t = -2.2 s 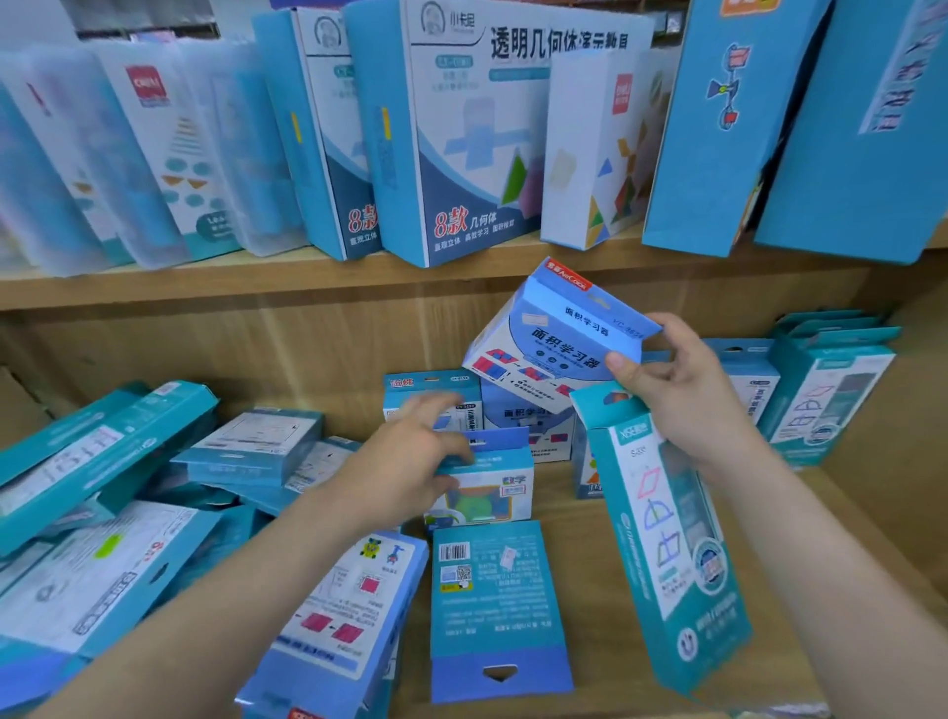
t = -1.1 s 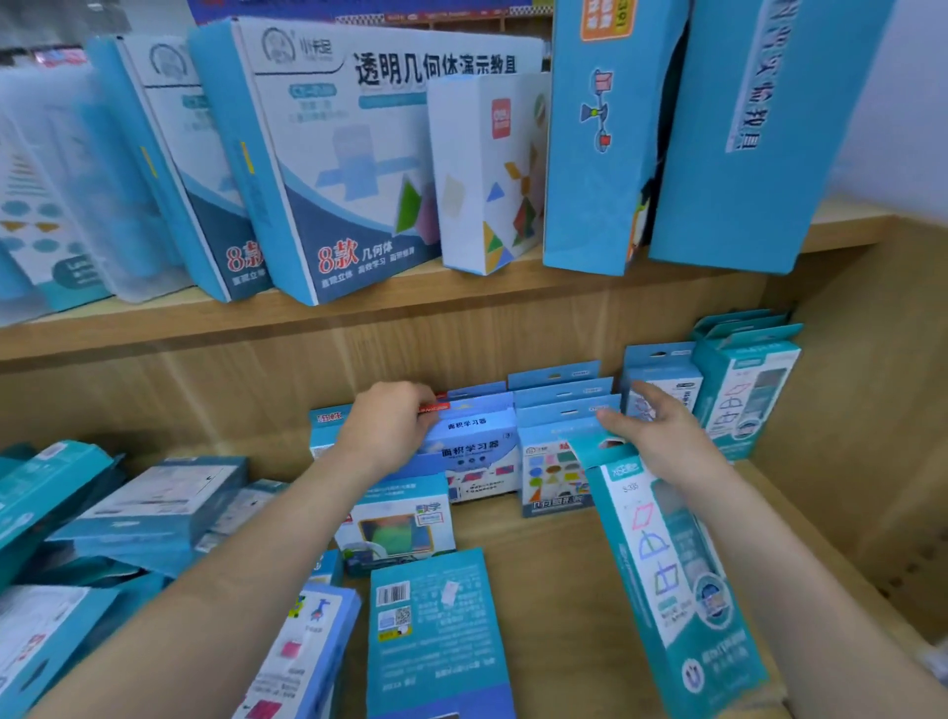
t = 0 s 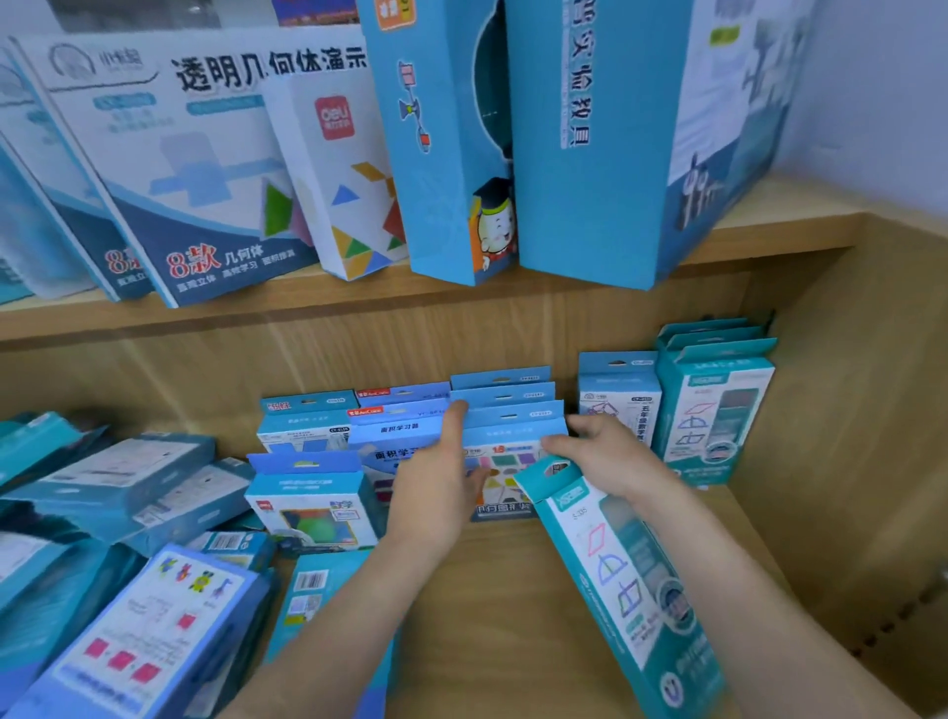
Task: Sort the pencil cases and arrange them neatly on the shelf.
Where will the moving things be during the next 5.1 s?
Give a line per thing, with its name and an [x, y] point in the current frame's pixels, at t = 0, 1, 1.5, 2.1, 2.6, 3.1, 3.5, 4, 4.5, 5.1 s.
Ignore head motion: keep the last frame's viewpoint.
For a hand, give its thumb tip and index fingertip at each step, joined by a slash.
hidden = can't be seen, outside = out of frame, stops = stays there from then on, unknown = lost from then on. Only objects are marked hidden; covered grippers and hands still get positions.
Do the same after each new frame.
blue area-learning kit box: [394, 448] [417, 456] [399, 448] stops
tall teal geometry kit box: [622, 586] [594, 581] [608, 600] [612, 597] [662, 528] [711, 448] [721, 448] stops
blue area-learning kit box: [145, 635] [145, 635] [145, 635] [145, 635] [145, 635] [145, 635] [145, 635] [145, 635] [142, 650] [99, 575]
left hand: [484, 455]/[460, 390] [397, 401]/[395, 397] [488, 460]/[456, 413] [481, 458]/[465, 422] [664, 528]/[647, 503] [717, 444]/[675, 404] [655, 472]/[654, 439] [305, 591]/[338, 564] outside/[121, 662] outside
right hand: [539, 442]/[532, 437] [522, 428]/[528, 380] [559, 436]/[567, 412] [553, 435]/[547, 418] [688, 376]/[686, 350] [748, 435]/[762, 372] [706, 452]/[699, 404] [454, 517]/[429, 495] [182, 713]/[144, 610] [92, 544]/[97, 530]

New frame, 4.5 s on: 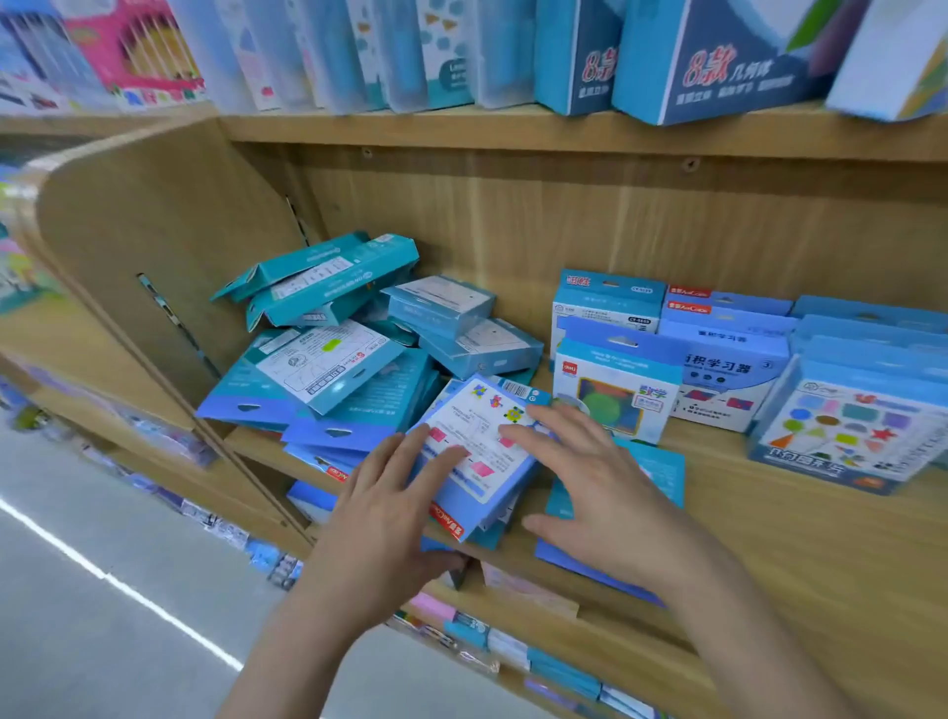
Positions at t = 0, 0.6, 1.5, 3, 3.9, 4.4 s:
blue area-learning kit box: [474, 449] [476, 364] [697, 424] [900, 361] [693, 349] [726, 377]
Deli math box with purple tab: [616, 385] [616, 385] [616, 385] [890, 584] [871, 557] [871, 557]
left hand: [461, 562]/[462, 451] [413, 352]/[420, 324] [604, 431]/[624, 397] [838, 539]/[934, 491] [655, 350]/[647, 318] [684, 379]/[658, 325]
right hand: [518, 511]/[498, 418] [541, 342]/[527, 333] [756, 415]/[762, 330] [932, 365]/outside [860, 311]/[867, 255] [806, 350]/[791, 300]

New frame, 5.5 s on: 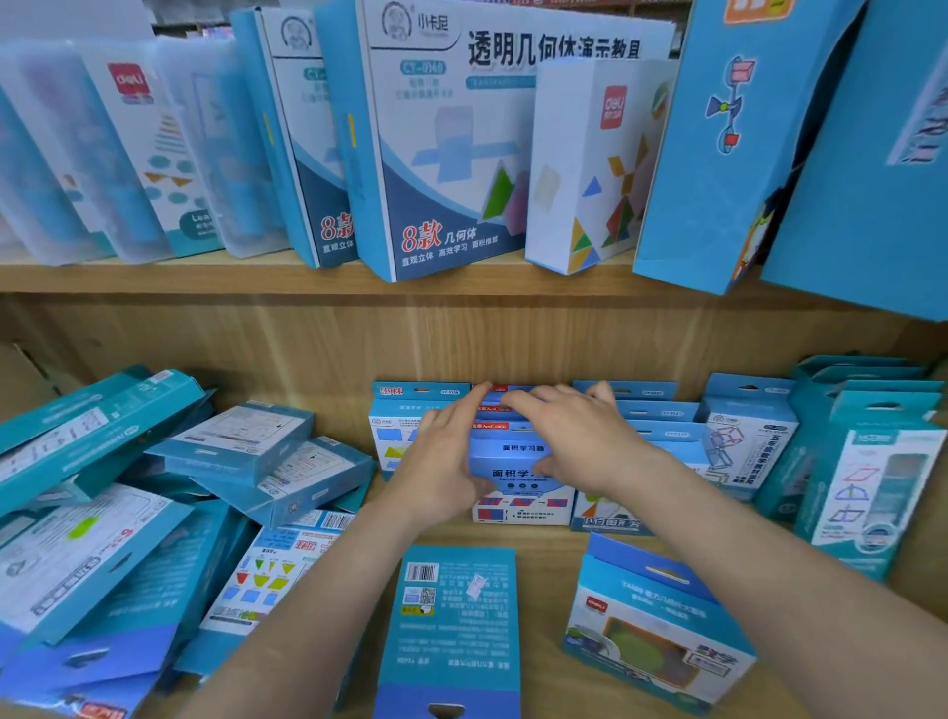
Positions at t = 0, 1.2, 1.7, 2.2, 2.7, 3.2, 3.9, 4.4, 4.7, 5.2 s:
blue area-learning kit box: [521, 474] [545, 476] [545, 479] [527, 469] stops
white and teal ruler set box: [81, 556] [81, 556] [81, 556] [81, 556] [81, 556] [84, 544] [64, 599] [174, 592] [308, 576] [441, 549]
blue box with colorful shapes: [652, 474] [645, 477] [634, 478] [625, 481] stops
left hand: [497, 484]/[487, 381] [517, 504]/[546, 421] [516, 498]/[551, 419] [480, 505]/[491, 452] [154, 601]/[188, 569] [37, 633]/[55, 589] outside [25, 655]/[47, 593] [233, 590]/[237, 529] [373, 555]/[368, 485]
right hand: [530, 461]/[501, 392] [668, 453]/[675, 438] [661, 452]/[650, 443] [648, 434]/[655, 376] [374, 521]/[353, 498] [178, 629]/[164, 561] [119, 571]/[103, 530] [263, 584]/[253, 520] [354, 569]/[352, 437] [571, 584]/[603, 456]

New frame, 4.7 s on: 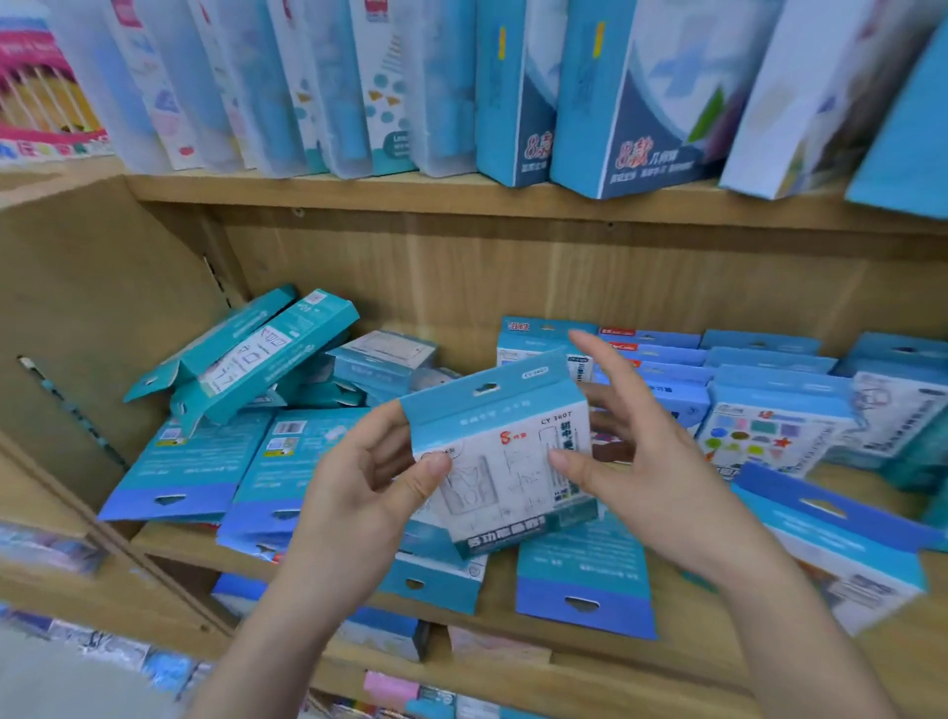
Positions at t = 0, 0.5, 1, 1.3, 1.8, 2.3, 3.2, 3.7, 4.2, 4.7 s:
Deli math box with purple tab: [829, 549] [829, 557] [843, 550] [900, 529] [891, 481] outside stops
Deli math box with purple tab: [584, 578] [584, 578] [584, 578] [584, 578] [584, 578] [601, 548] [594, 526] [592, 529] [609, 497] [627, 487]
white and teal ruler set box: [504, 457] [611, 452] [660, 448] [767, 532] [808, 551] [839, 564] [839, 564] [800, 567] [785, 553] [885, 594]
left hand: [456, 453]/[449, 408] [553, 450]/[561, 384] [590, 433]/[597, 371] [696, 518]/[714, 454] [738, 541]/[722, 453] [626, 617]/[635, 541] [588, 471]/[568, 470] [615, 482]/[585, 477] [619, 446]/[608, 440] [675, 453]/[682, 400]
right hand: [546, 455]/[567, 334] [747, 496]/[793, 380] [829, 534]/[837, 473] [851, 509]/[859, 450] [841, 481]/[840, 438] [887, 475]/[839, 438] [731, 550]/[700, 462] [743, 537]/[735, 435] [821, 567]/[792, 482] outside/[914, 536]

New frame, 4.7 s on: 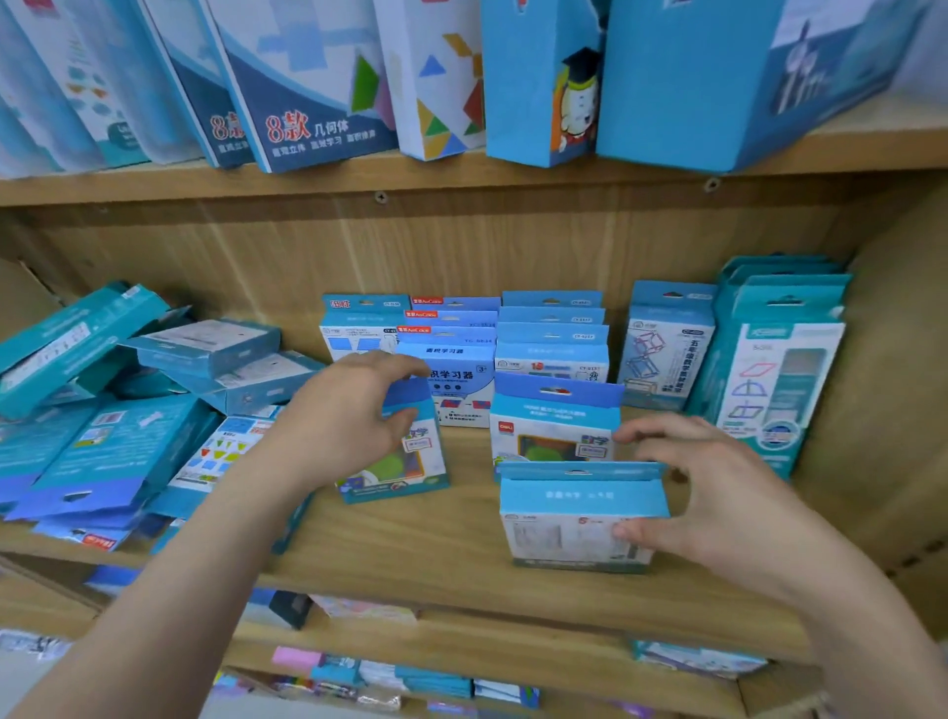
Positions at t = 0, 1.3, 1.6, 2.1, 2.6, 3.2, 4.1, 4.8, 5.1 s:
Deli math box with purple tab: [554, 422] [605, 396] [566, 400] [498, 389] [466, 393] [437, 396] [345, 396] stops
Deli math box with purple tab: [394, 445] [556, 467] [525, 468] [471, 465] [465, 467] [437, 469] [293, 467] stops
white and teal ruler set box: [581, 516] [690, 467] [662, 454] [644, 453] [661, 445] stops
teal box with yellow triangles and blue quadrilaterals: [219, 460] [219, 460] [219, 460] [219, 460] [219, 460] [219, 460] [245, 455] [243, 449] [231, 465]
left hand: [415, 408]/[426, 359] [559, 472]/[593, 375] [517, 476]/[546, 391] [489, 469]/[492, 363] [404, 398]/[382, 370] [397, 433]/[379, 395] [154, 489]/[195, 472] [112, 475]/[155, 444] [116, 486]/[156, 451]
right hand: [604, 534]/[597, 461] [727, 483]/[745, 418] [679, 468]/[707, 411] [638, 438]/[668, 366] [515, 441]/[548, 350] [458, 475]/[457, 404] [217, 520]/[214, 438] [224, 426]/[261, 414] [224, 431]/[268, 409]

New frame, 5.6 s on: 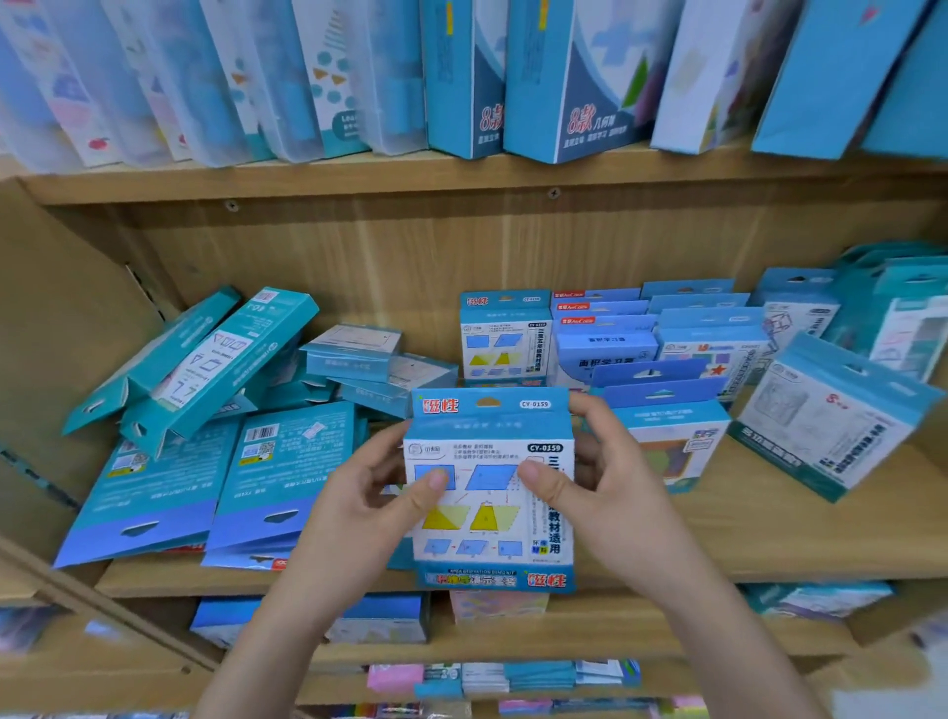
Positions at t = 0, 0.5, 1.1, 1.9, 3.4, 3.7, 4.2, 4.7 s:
teal box with yellow triangles and blue quadrilaterals: [490, 489] [469, 364] [510, 351] [521, 342] [531, 306] [531, 306] [531, 306] hidden
teal box with wireframe cuboids: [351, 353] [351, 353] [351, 353] [351, 353] [476, 396] [508, 386] [523, 371] [495, 370]
teal box with wireframe cuboids: [407, 381] [407, 381] [407, 381] [407, 381] [340, 330] [350, 350] [385, 406] [437, 456]
left hand: [453, 477]/[442, 429] [440, 369]/[414, 324] [475, 357]/[463, 318] [473, 354]/[471, 276] [291, 281]/[262, 249] [286, 284]/[260, 260] [354, 362]/[329, 309] [415, 438]/[408, 373]
right hand: [520, 465]/[536, 406] [604, 361]/[611, 298] [614, 322]/[586, 285] [579, 330]/[555, 292] [478, 381]/[485, 339] [514, 364]/[520, 333] [529, 353]/[545, 317] [503, 373]/[509, 328]

